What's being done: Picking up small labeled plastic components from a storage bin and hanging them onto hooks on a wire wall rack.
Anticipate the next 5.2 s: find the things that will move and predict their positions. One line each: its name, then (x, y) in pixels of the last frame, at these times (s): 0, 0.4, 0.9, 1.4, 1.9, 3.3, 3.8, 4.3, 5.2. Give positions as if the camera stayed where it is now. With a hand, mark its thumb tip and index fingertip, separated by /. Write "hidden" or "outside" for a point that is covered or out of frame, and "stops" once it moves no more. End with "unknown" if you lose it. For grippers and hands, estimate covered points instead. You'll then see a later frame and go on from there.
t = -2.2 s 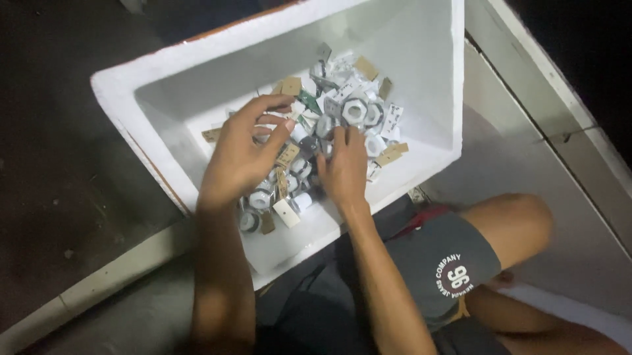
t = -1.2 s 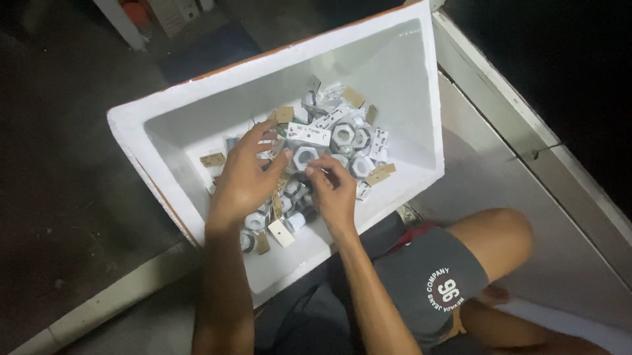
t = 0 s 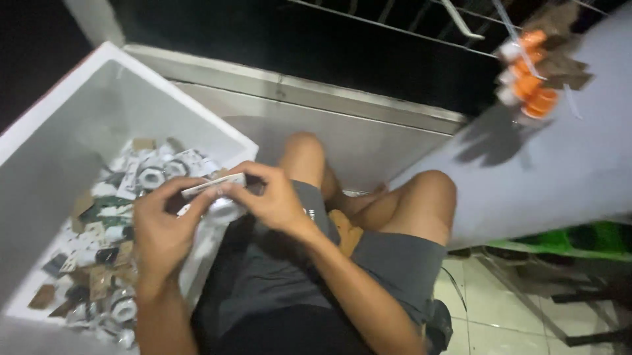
bagged white plastic nut with label: (221, 200) (398, 183) (528, 121) (521, 103) (485, 56) hidden hidden hidden hidden
bagged white plastic nut with label: (145, 177) (145, 177) (145, 177) (145, 177) (145, 177) (145, 177) (145, 177) (131, 170) (129, 195)
left hand: (217, 192)/(210, 186) (399, 169)/(401, 159) (528, 102)/(540, 86) (523, 81)/(532, 68) (461, 96)/(491, 35) (323, 172)/(321, 125) (80, 200)/(64, 175) (81, 201)/(72, 188) (108, 187)/(110, 191)
right hand: (223, 190)/(222, 179) (406, 169)/(411, 161) (552, 104)/(555, 93) (548, 85)/(548, 72) (507, 49)/(525, 39) (350, 147)/(360, 110) (170, 191)/(158, 164) (135, 178)/(132, 156) (136, 206)/(141, 185)

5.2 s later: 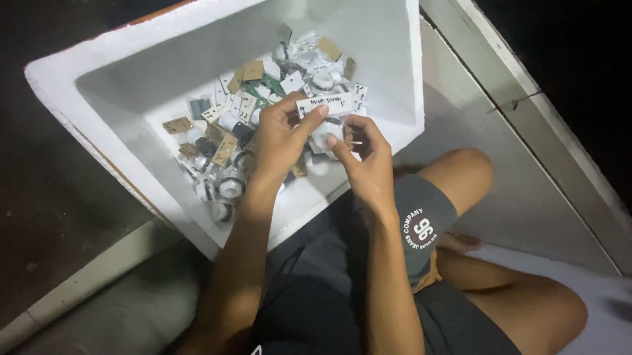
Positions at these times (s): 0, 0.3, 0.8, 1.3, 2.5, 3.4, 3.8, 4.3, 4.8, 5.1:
bagged white plastic nut with label: (326, 125) (343, 145) (367, 138) (364, 118) (366, 131) (366, 127) (365, 133) (367, 127) (358, 126) (357, 125)
left hand: (327, 111)/(323, 115) (347, 134)/(343, 134) (360, 151)/(353, 139) (354, 133)/(346, 108) (365, 152)/(360, 123) (360, 157)/(356, 117) (359, 160)/(361, 121) (356, 147)/(361, 118) (357, 137)/(345, 120) (355, 139)/(345, 118)
right hand: (327, 142)/(340, 123) (360, 136)/(359, 136) (394, 134)/(384, 140) (356, 144)/(378, 128) (375, 143)/(373, 133) (370, 152)/(363, 131) (362, 157)/(369, 137) (365, 146)/(369, 131) (371, 142)/(370, 131) (371, 140)/(366, 137)

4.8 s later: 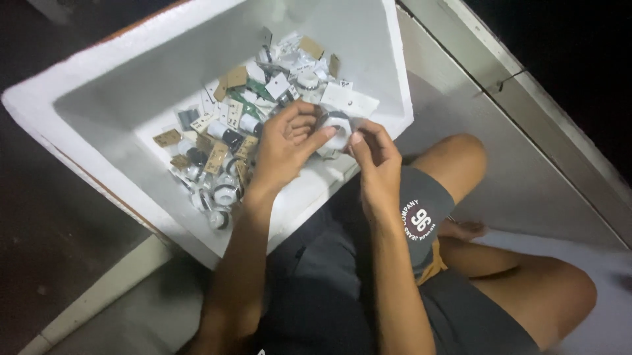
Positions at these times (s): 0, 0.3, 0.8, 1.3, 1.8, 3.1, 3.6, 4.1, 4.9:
bagged white plastic nut with label: (340, 120) (342, 117) (338, 120) (338, 116) (343, 122) (341, 126) (351, 134) (362, 136) outside
left hand: (338, 131)/(325, 115) (336, 134)/(325, 114) (327, 133)/(320, 114) (338, 145)/(328, 120) (334, 144)/(330, 117) (335, 143)/(331, 116) (339, 138)/(332, 118) (341, 146)/(329, 123) outside
right hand: (352, 135)/(351, 125) (352, 133)/(348, 131) (344, 139)/(347, 130) (341, 144)/(346, 113) (344, 143)/(352, 115) (338, 146)/(350, 117) (343, 146)/(361, 121) (367, 134)/(380, 118) outside

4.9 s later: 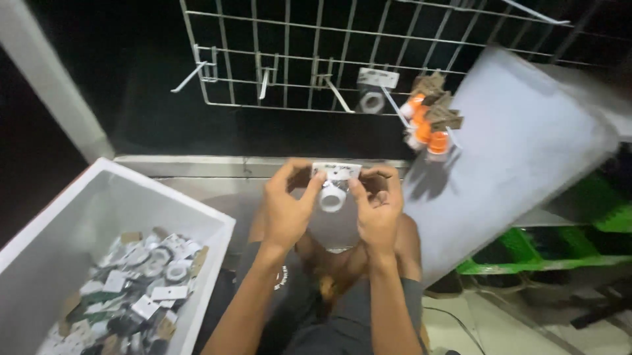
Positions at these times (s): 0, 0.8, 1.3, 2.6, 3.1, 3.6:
bagged white plastic nut with label: (334, 187) (426, 146) (421, 143) (385, 103) (382, 107) hidden
left hand: (325, 175)/(318, 171) (411, 152)/(417, 127) (409, 155)/(411, 124) (359, 164)/(362, 118) (241, 214)/(222, 176) (90, 306)/(75, 287)
right hand: (350, 179)/(364, 176) (429, 134)/(435, 123) (423, 135)/(430, 123) (370, 127)/(387, 104) (280, 192)/(284, 175) (149, 272)/(147, 256)

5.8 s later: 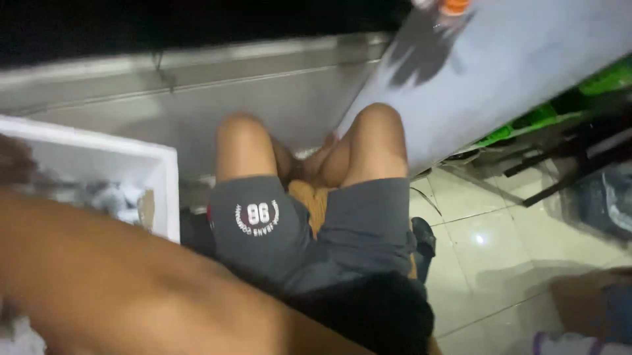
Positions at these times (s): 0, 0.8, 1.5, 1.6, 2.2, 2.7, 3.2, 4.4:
bagged white plastic nut with label: hidden outside (4, 287) (5, 289) (4, 294) (7, 286) (23, 279) (137, 142)
left hand: (71, 271)/(55, 250) outside outside outside outside outside (5, 286)/outside (122, 143)/(119, 153)
right hand: outside/(4, 133) (1, 269)/outside (24, 270)/(29, 267) (23, 274)/(28, 274) (4, 284)/(6, 283) outside/(1, 282) (22, 277)/(18, 271) (126, 127)/(132, 134)

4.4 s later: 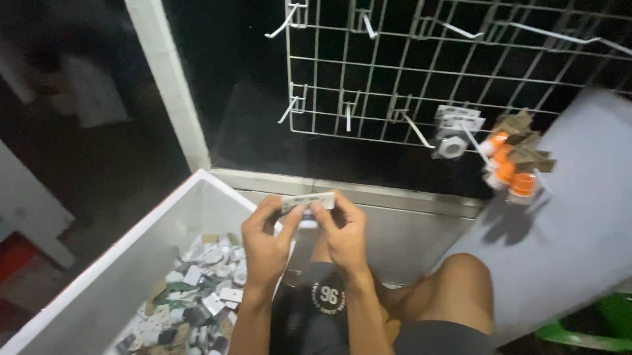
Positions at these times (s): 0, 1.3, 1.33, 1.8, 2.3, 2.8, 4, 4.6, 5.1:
bagged white plastic nut with label: (308, 210) (490, 185) (490, 184) (492, 189) (499, 180) (494, 184) (466, 154) stops
left hand: (303, 209)/(300, 213) (510, 184)/(511, 176) (511, 184)/(512, 174) (506, 191)/(518, 175) (512, 197)/(524, 171) (507, 202)/(521, 176) (443, 196)/(465, 151) (432, 207)/(440, 171) (277, 223)/(260, 188)
right hand: (307, 202)/(307, 207) (520, 188)/(537, 174) (519, 187)/(536, 173) (521, 179)/(538, 185) (524, 172)/(537, 169) (518, 178)/(530, 174) (468, 172)/(482, 146) (447, 187)/(462, 169) (303, 217)/(305, 195)

